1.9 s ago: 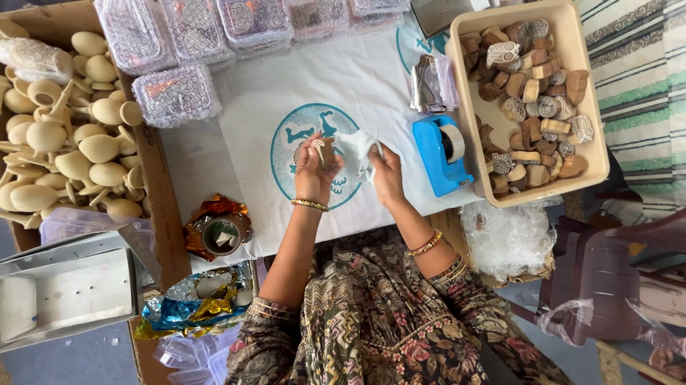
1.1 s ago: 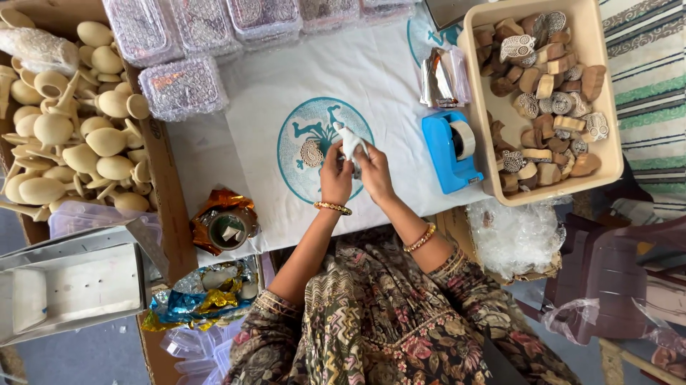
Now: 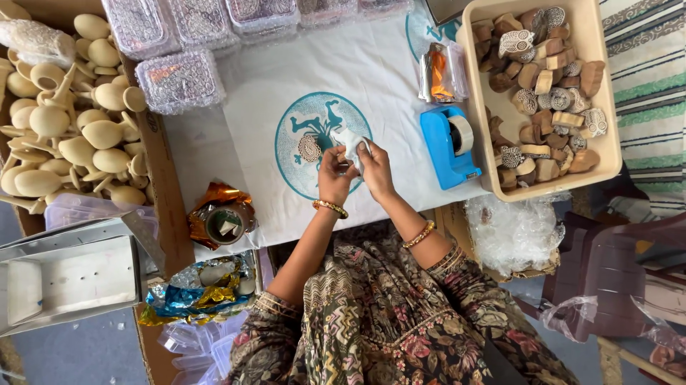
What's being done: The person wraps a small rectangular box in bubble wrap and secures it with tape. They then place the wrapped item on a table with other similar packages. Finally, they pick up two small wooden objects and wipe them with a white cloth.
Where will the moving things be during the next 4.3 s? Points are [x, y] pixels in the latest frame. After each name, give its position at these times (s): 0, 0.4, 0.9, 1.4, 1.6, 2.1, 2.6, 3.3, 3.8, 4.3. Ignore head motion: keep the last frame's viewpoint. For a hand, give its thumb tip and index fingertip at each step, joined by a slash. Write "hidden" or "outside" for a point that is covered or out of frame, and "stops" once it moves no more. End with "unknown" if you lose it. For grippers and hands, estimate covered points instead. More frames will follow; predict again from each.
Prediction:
white cloth: [350, 144] [361, 159] [348, 164] [359, 157] [349, 152] [349, 152] [351, 156] [376, 139] [391, 144] [391, 144]
carved wooden printing block: [342, 158] [330, 149] [330, 158] [312, 165] [318, 165] [335, 163] [338, 160] [327, 156] [340, 147] [327, 138]
left hand: [355, 167]/[344, 151] [328, 148]/[315, 140] [340, 163]/[327, 148] [326, 167]/[307, 147] [358, 173]/[348, 162] [352, 172]/[337, 150] [346, 163]/[330, 164] [333, 160]/[322, 154] [339, 157]/[343, 139] [303, 173]/[296, 158]
right hand: [359, 144]/[347, 143] [370, 160]/[361, 158] [353, 171]/[351, 156] [372, 156]/[362, 156] [359, 158]/[354, 146] [358, 156]/[348, 150] [357, 162]/[346, 161] [379, 153]/[375, 129] [346, 163]/[350, 128] [347, 155]/[326, 138]

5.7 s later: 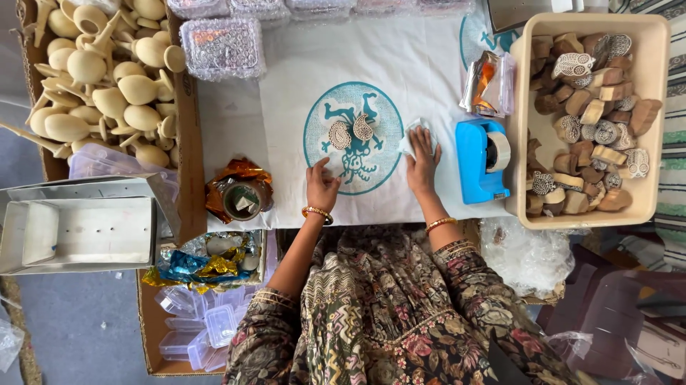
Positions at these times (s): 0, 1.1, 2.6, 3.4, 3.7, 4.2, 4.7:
white cloth: [414, 139] [356, 165] [380, 129] [344, 137] [349, 141] [336, 137] [332, 140]
carved wooden printing block: [340, 135] [340, 135] [340, 135] [341, 149] [321, 145] [332, 150] [336, 155]
left hand: [338, 179]/[327, 159] [342, 168]/[342, 161] [335, 144]/[314, 133] [348, 155]/[331, 137] [329, 148]/[310, 129] [342, 149]/[324, 141] [347, 155]/[334, 147]
right hand: [407, 153]/[411, 130] [381, 160]/[383, 151] [386, 137]/[388, 122] [359, 149]/[350, 142] [367, 147]/[353, 135] [344, 143]/[336, 128] [342, 145]/[330, 135]

